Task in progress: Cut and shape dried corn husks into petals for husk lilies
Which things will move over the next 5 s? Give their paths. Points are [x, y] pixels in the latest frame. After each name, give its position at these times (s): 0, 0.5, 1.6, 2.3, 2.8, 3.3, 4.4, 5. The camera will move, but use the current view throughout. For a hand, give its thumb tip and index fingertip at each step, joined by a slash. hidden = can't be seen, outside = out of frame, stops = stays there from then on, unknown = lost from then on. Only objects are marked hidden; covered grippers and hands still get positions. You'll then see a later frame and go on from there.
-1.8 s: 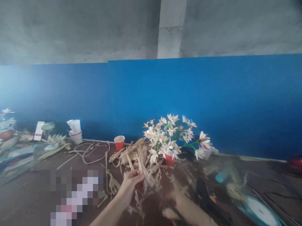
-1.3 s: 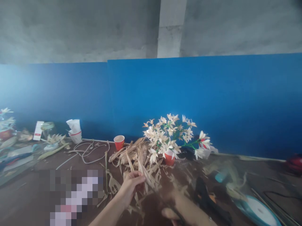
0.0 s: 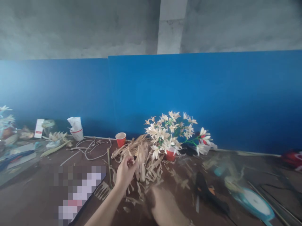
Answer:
small dried corn husk strip: [131, 157] [131, 160] [155, 178] [157, 181] stops
left hand: [136, 163]/[135, 162] [134, 162]/[135, 160] [152, 181]/[158, 183] [150, 181]/[152, 188] [151, 183]/[153, 189] [151, 178]/[149, 185] [153, 184]/[155, 189] [154, 182]/[157, 186]
right hand: [149, 206]/[148, 197] [140, 199]/[136, 197] [155, 179]/[155, 182] [166, 184]/[163, 185] [162, 184]/[160, 189] [172, 182]/[168, 185] [166, 186]/[162, 188] [160, 185]/[160, 187]

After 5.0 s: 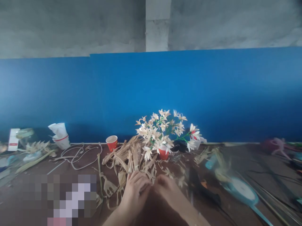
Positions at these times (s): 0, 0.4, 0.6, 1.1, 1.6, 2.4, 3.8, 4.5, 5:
left hand: [148, 184]/[152, 189] [147, 187]/[151, 189] [147, 188]/[150, 191] [145, 182]/[147, 188] [146, 184]/[148, 188] [148, 188]/[149, 194] [147, 184]/[148, 189] [146, 189]/[151, 190] [145, 178]/[146, 182]
right hand: [155, 187]/[155, 189] [158, 185]/[156, 190] [159, 186]/[157, 190] [162, 182]/[158, 181] [159, 184]/[156, 188] [160, 185]/[157, 189] [162, 187]/[157, 187] [159, 187]/[155, 189] [155, 188]/[149, 187]

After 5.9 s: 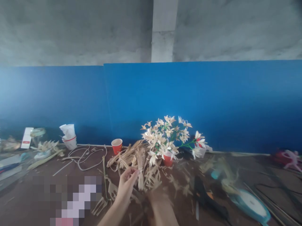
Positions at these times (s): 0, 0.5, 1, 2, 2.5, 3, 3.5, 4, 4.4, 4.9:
scissors: hidden [154, 201] [156, 196] [165, 189] [157, 203] [156, 202] [157, 204] [158, 205] [155, 201] [157, 197]
small dried corn husk strip: [135, 169] [135, 169] [150, 187] [155, 185] [145, 179] [146, 179] [145, 179] [143, 179] [143, 180] [144, 184]
right hand: [153, 212]/[144, 197] [146, 200]/[145, 190] [152, 193]/[151, 187] [158, 186]/[159, 182] [149, 202]/[148, 198] [147, 203]/[146, 198] [147, 204]/[147, 201] [148, 203]/[146, 203] [155, 206]/[149, 202] [162, 206]/[150, 196]

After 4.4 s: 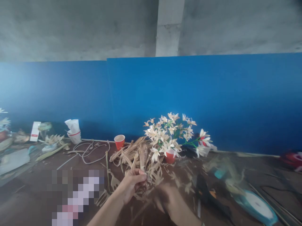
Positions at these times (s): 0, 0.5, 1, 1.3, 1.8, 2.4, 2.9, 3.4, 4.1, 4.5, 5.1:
scissors: [157, 197] [158, 192] [158, 193] [157, 194] [157, 195] [148, 196] hidden hidden hidden hidden hidden
small dried corn husk strip: [145, 176] [146, 180] [146, 184] [146, 185] [145, 185] [144, 173] [156, 181] [155, 183] [156, 186] [157, 185] [157, 183]
left hand: [148, 177]/[143, 177] [147, 181]/[144, 180] [146, 184]/[143, 184] [144, 186]/[141, 185] [144, 187]/[142, 186] [146, 171]/[144, 175] [155, 181]/[153, 183] [151, 188]/[154, 191] [148, 181]/[150, 187] unknown
right hand: [156, 202]/[150, 197] [163, 202]/[151, 191] [165, 202]/[150, 191] [166, 205]/[149, 193] [166, 204]/[152, 197] [154, 209]/[150, 198] [158, 185]/[156, 184] [161, 189]/[157, 189] [164, 186]/[162, 187] [144, 203]/[141, 187] [162, 187]/[158, 186]

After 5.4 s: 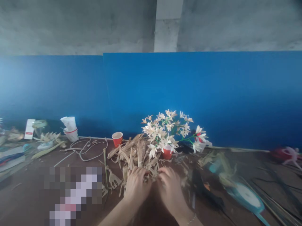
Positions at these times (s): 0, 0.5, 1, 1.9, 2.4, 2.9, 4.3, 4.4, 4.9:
small dried corn husk strip: [154, 177] [158, 179] [160, 184] [157, 179] [158, 180] [157, 179] hidden hidden hidden
left hand: [148, 179]/[151, 178] [151, 180]/[153, 186] [152, 184]/[153, 187] [150, 184]/[155, 187] [153, 183]/[156, 185] [153, 181]/[155, 184] [133, 163]/[135, 167] [133, 162]/[135, 168] [128, 160]/[131, 158]
right hand: [160, 179]/[157, 181] [167, 176]/[164, 178] [174, 186]/[171, 188] [164, 184]/[161, 184] [162, 183]/[161, 184] [160, 182]/[159, 184] [170, 182]/[166, 184] [169, 183]/[165, 182] [150, 205]/[143, 192]

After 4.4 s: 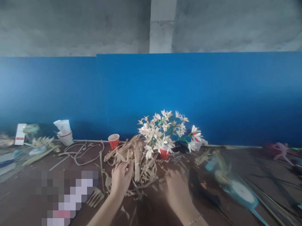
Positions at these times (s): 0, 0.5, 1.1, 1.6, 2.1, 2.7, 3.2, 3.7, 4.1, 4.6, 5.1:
scissors: [138, 191] [139, 191] [146, 189] [146, 179] [150, 186] [148, 188] [148, 189] [148, 189] [147, 190] [149, 191] [162, 176]
pale dried corn husk piece: hidden hidden hidden [131, 163] [131, 156] [139, 167] [137, 167] [135, 175] [136, 177] [145, 182] [154, 178]
left hand: [130, 164]/[132, 170] [125, 162]/[128, 161] [127, 165]/[126, 167] [129, 168]/[134, 161] [132, 161]/[130, 165] [138, 173]/[133, 176] [136, 174]/[132, 175] [134, 178]/[131, 178] [135, 182]/[133, 181] [147, 198]/[143, 197] [153, 180]/[151, 184]
right hand: [167, 183]/[163, 183] [148, 207]/[141, 195] [150, 198]/[145, 185] [151, 193]/[146, 179] [146, 193]/[145, 183] [143, 196]/[143, 185] [144, 195]/[143, 187] [145, 196]/[143, 187] [145, 199]/[143, 191] [145, 192]/[145, 186] [156, 179]/[158, 175]

